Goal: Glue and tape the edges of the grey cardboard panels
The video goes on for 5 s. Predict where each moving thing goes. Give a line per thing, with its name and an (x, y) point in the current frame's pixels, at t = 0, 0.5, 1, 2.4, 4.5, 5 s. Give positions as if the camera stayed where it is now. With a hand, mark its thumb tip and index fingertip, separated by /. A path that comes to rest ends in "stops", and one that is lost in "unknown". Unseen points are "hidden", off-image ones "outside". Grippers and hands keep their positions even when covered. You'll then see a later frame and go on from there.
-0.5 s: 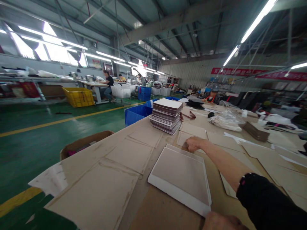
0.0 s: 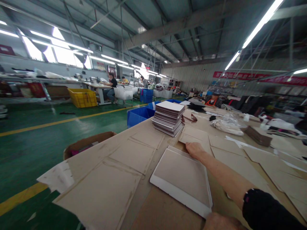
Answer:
grey cardboard panel: (195, 138) (197, 132) (253, 177) hidden outside outside

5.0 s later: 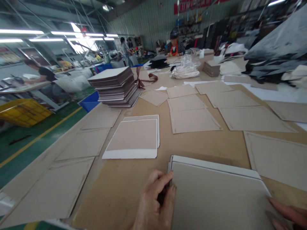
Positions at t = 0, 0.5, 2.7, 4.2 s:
grey cardboard panel: (218, 199) (217, 206) (170, 203) hidden
white backing board: (216, 167) (216, 167) (179, 189) hidden
left hand: (174, 187)/(178, 178) (174, 186)/(175, 176) (124, 221)/(127, 189) unknown

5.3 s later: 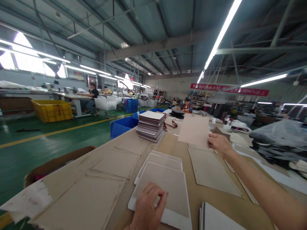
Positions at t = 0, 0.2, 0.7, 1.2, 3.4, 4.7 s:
grey cardboard panel: (194, 130) (205, 145) (255, 177) outside outside outside
white backing board: (162, 197) (157, 192) stops
left hand: (166, 195)/(166, 203) (187, 197)/(187, 196) (216, 196)/(210, 197) (204, 216)/(201, 228) (215, 225)/(213, 220) (216, 226)/(214, 214)
right hand: (204, 138)/(202, 138) (221, 162)/(215, 155) (269, 209)/(255, 190) outside outside outside

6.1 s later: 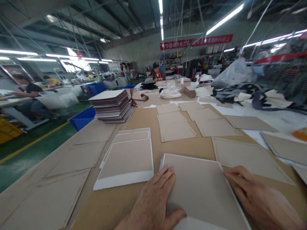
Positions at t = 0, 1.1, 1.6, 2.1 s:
grey cardboard panel: (197, 188) (201, 185) (199, 187) (177, 170)
white backing board: (197, 197) (201, 192) (200, 197) (177, 179)
left hand: (181, 215)/(178, 175) (183, 224)/(176, 178) (180, 215)/(175, 176) (141, 208)/(134, 175)
right hand: (232, 178)/(223, 174) (221, 157)/(220, 149) (218, 158)/(216, 152) (197, 139)/(198, 134)

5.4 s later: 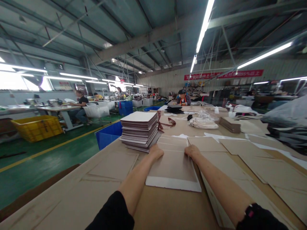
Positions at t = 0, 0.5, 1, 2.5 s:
white backing board: (173, 172) (175, 172) (177, 178) (177, 178)
left hand: (165, 150)/(162, 148) (166, 152)/(163, 149) (95, 200)/(103, 186) unknown

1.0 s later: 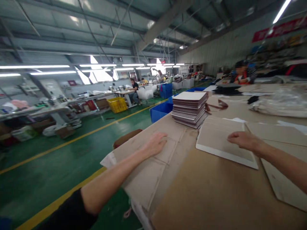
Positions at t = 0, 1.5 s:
grey cardboard panel: (142, 179) (166, 183)
right hand: (226, 138)/(225, 141) outside

